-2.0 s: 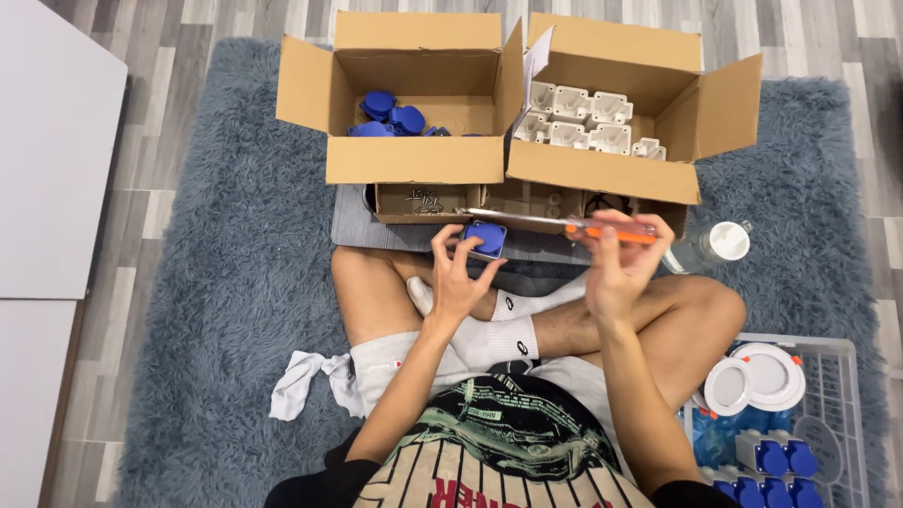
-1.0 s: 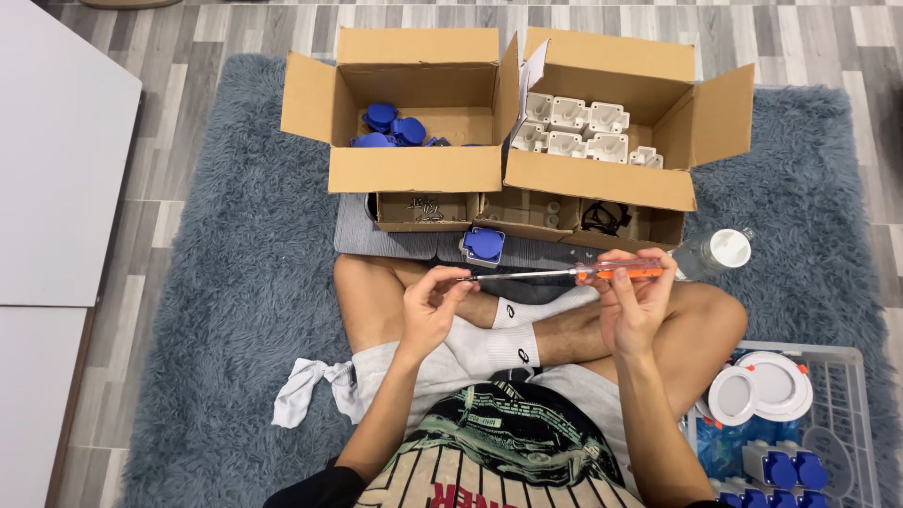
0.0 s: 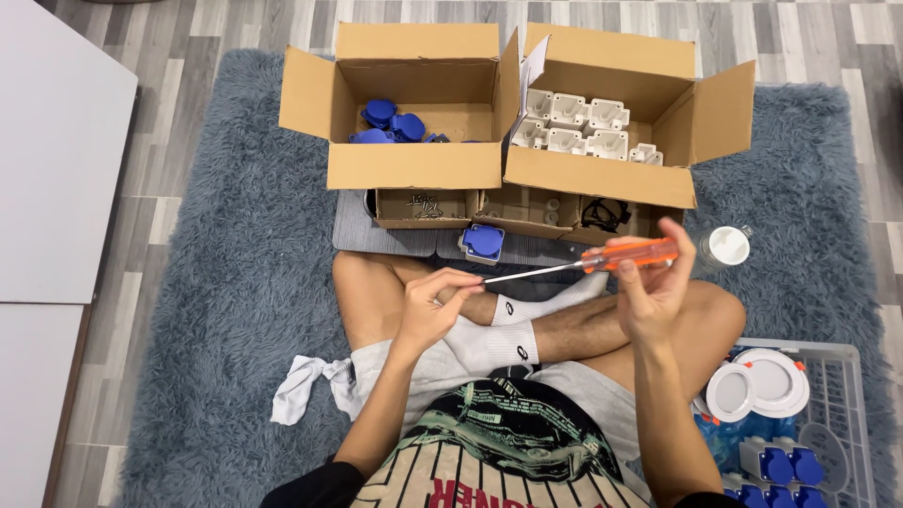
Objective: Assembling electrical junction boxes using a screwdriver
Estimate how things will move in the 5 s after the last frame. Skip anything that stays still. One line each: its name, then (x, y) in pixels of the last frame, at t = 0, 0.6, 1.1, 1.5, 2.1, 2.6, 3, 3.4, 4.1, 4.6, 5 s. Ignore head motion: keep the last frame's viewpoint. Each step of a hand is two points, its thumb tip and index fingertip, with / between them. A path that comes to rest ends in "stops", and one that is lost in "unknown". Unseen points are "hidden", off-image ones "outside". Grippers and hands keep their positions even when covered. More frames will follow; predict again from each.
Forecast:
orange-handled screwdriver: (593, 261) (597, 225) (579, 200) (569, 192) (549, 190) (528, 190) (528, 193) (525, 194) (520, 203) stops
small metal screw: (478, 284) (519, 255) (512, 238) (507, 232) (505, 227) (503, 234) (501, 236) (501, 236) hidden hidden hidden
left hand: (479, 286)/(482, 285) (499, 263)/(489, 235) (505, 260)/(496, 234) (505, 258)/(497, 233) (504, 258)/(493, 234) stops
right hand: (627, 259)/(672, 223) (614, 225)/(665, 175) (594, 195)/(639, 140) (579, 187)/(619, 132) (556, 189)/(579, 138) (521, 190)/(530, 139) (520, 196)/(521, 141) (520, 198)/(519, 143) (529, 207)/(509, 163) (498, 197)/(510, 146) (530, 207)/(507, 159)

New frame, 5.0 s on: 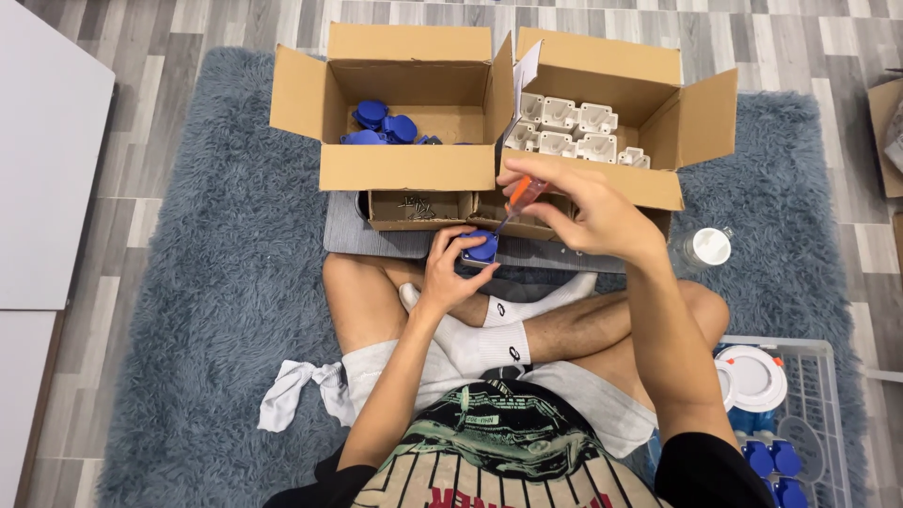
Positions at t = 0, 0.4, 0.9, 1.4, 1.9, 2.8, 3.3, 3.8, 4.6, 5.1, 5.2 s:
orange-handled screwdriver: (516, 203) (519, 204) (516, 202) (513, 198) (522, 194) (519, 201) (517, 203) (516, 199) (488, 204) (492, 205) (500, 203)
left hand: (496, 265)/(484, 240) (497, 264)/(485, 240) (496, 264)/(484, 240) (497, 264)/(485, 240) (497, 264)/(485, 240) (496, 264)/(485, 240) (496, 264)/(483, 239) (499, 262)/(484, 240) (491, 264)/(481, 238) (493, 266)/(474, 237) (485, 259)/(466, 232)
right hand: (527, 208)/(506, 160) (492, 204)/(506, 152) (513, 210)/(503, 163) (521, 204)/(497, 152) (496, 198)/(507, 141) (497, 206)/(500, 154) (509, 211)/(504, 160) (496, 191)/(514, 151) (487, 208)/(504, 191) (501, 207)/(516, 188) (512, 205)/(532, 185)

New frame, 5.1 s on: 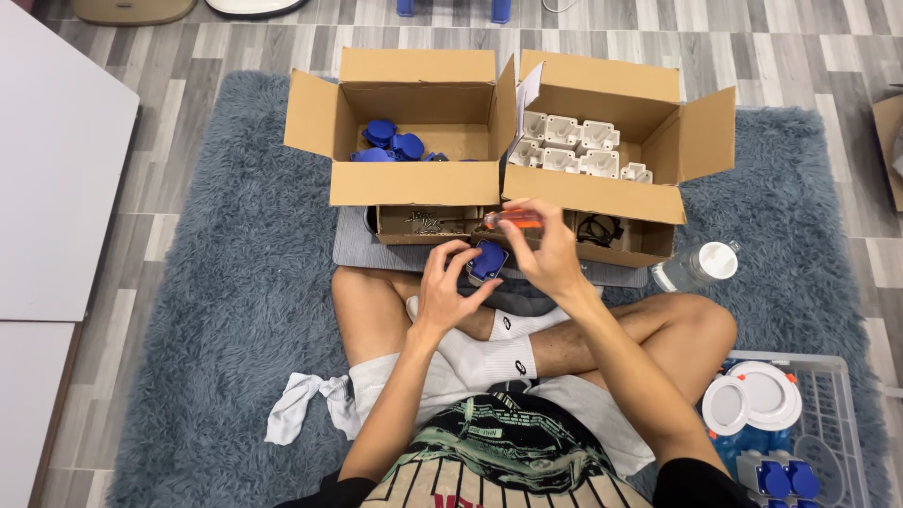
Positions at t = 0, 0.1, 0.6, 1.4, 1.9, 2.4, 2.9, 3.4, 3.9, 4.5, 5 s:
orange-handled screwdriver: (497, 220) (505, 218) (498, 226) (526, 226) (543, 234) (556, 238) (562, 238) (562, 241) (587, 239) (560, 219) (538, 224)
small metal screw: hidden hidden hidden (437, 227) (439, 237) (444, 244) (447, 246) (447, 253) (508, 272) (507, 248) (509, 260)
left hand: (498, 280)/(480, 251) (491, 273)/(472, 246) (460, 252)/(445, 235) (438, 251)/(428, 230) (437, 244)/(438, 226) (443, 251)/(438, 241) (440, 250)/(436, 245) (440, 257)/(436, 251) (489, 290)/(476, 248) (503, 278)/(489, 247) (503, 284)/(491, 253)
right hand: (505, 222)/(520, 203) (516, 220)/(536, 201) (502, 229)/(517, 210) (546, 221)/(574, 204) (574, 230)/(605, 214) (588, 233)/(620, 217) (595, 233)/(628, 219) (594, 242)/(634, 210) (610, 229)/(655, 183) (570, 213)/(599, 169) (537, 228)/(540, 185)

